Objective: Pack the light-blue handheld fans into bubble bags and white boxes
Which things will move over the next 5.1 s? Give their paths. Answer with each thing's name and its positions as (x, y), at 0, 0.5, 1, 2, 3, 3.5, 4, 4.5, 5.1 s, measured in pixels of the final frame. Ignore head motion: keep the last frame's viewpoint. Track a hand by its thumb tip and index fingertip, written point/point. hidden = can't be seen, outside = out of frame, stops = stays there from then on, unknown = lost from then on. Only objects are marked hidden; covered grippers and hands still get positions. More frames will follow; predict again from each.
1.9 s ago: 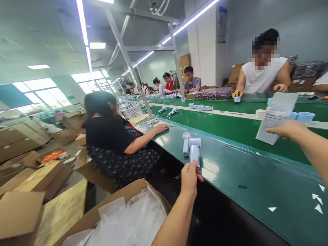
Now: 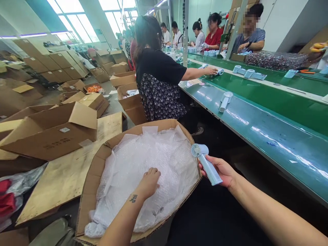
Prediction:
light-blue handheld fan: (206, 163) (203, 170) (190, 180) (198, 173) (190, 147) (227, 135) (284, 115) outside outside
bubble bag: hidden hidden (171, 180) (190, 167) (189, 143) (225, 130) (280, 111) outside outside
left hand: (160, 184)/(163, 179) (150, 176)/(158, 173) (174, 167)/(175, 169) (187, 170)/(189, 172) (182, 145)/(179, 143) unknown
right hand: (203, 158)/(199, 160) (200, 163)/(196, 164) (192, 178)/(181, 169) (195, 164)/(197, 160) (194, 134)/(192, 136) (288, 169)/(274, 148) outside outside (318, 121)/outside

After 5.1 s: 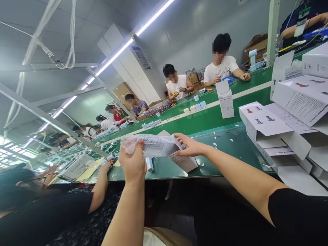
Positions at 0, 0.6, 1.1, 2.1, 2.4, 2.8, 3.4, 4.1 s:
light-blue handheld fan: (156, 146) (177, 142) hidden hidden hidden hidden hidden hidden
light-blue handheld fan: (149, 164) (149, 164) (149, 164) (147, 162) (145, 187) outside outside outside
white product box: (183, 158) (186, 154) (180, 151) (174, 118) (164, 130) stops
bubble bag: (151, 146) (176, 137) hidden hidden hidden hidden hidden hidden
left hand: (143, 139)/(137, 139) (173, 137)/(175, 137) (191, 154)/(181, 144) (148, 166)/(145, 166) (147, 197)/(146, 195) outside outside outside
right hand: (178, 156)/(173, 137) (183, 155)/(178, 139) (185, 159)/(177, 145) (178, 121)/(181, 113) (151, 171)/(156, 173) outside outside outside

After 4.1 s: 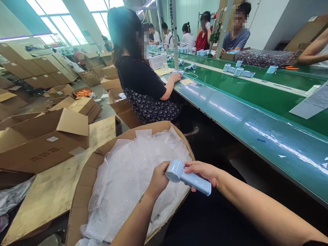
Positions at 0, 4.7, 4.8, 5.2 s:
light-blue handheld fan: (188, 178) hidden outside outside
bubble bag: (167, 183) hidden outside outside
right hand: (186, 173)/(180, 169) outside outside outside

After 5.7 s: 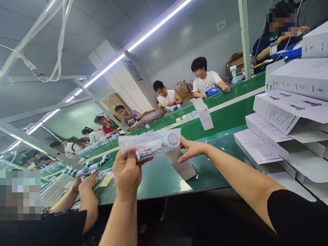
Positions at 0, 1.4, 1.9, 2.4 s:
white product box: (182, 164) (168, 127) (165, 130) (160, 132)
right hand: (179, 163)/(174, 144) (171, 135)/(170, 124) (168, 137)/(169, 127) (158, 150)/(158, 146)

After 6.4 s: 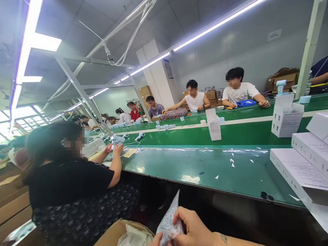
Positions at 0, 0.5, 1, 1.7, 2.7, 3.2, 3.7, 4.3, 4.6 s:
bunch of bubble bags: (170, 222) (165, 231) (166, 241) outside outside outside outside outside outside
right hand: (182, 235)/(176, 226) (181, 230)/(171, 225) (183, 237)/(180, 234) outside outside outside outside outside outside

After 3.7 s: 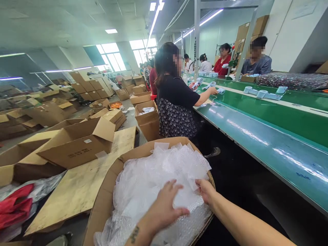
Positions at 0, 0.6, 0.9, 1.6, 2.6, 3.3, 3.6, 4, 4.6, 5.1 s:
bunch of bubble bags: (197, 171) (216, 167) (218, 173) (227, 168) (205, 179) (204, 190) (207, 193) (239, 198) (268, 229) (267, 244)
bubble bag: hidden hidden hidden hidden hidden hidden hidden (200, 178) (200, 161) (235, 202)
left hand: (184, 210)/(181, 187) (165, 185)/(165, 182) (161, 174)/(164, 177) (200, 183)/(201, 184) (189, 200)/(194, 199) (185, 174)/(186, 173) (190, 169)/(187, 168) (202, 175)/(196, 171) (191, 161)/(190, 161) (226, 218)/(225, 235)
right hand: (190, 178)/(194, 181) (221, 183)/(222, 181) (221, 187)/(224, 187) (230, 185)/(234, 184) (210, 183)/(209, 177) (223, 211)/(210, 205) (241, 225)/(224, 195) (245, 175)/(244, 166) (261, 200)/(256, 197) (230, 174)/(222, 184)

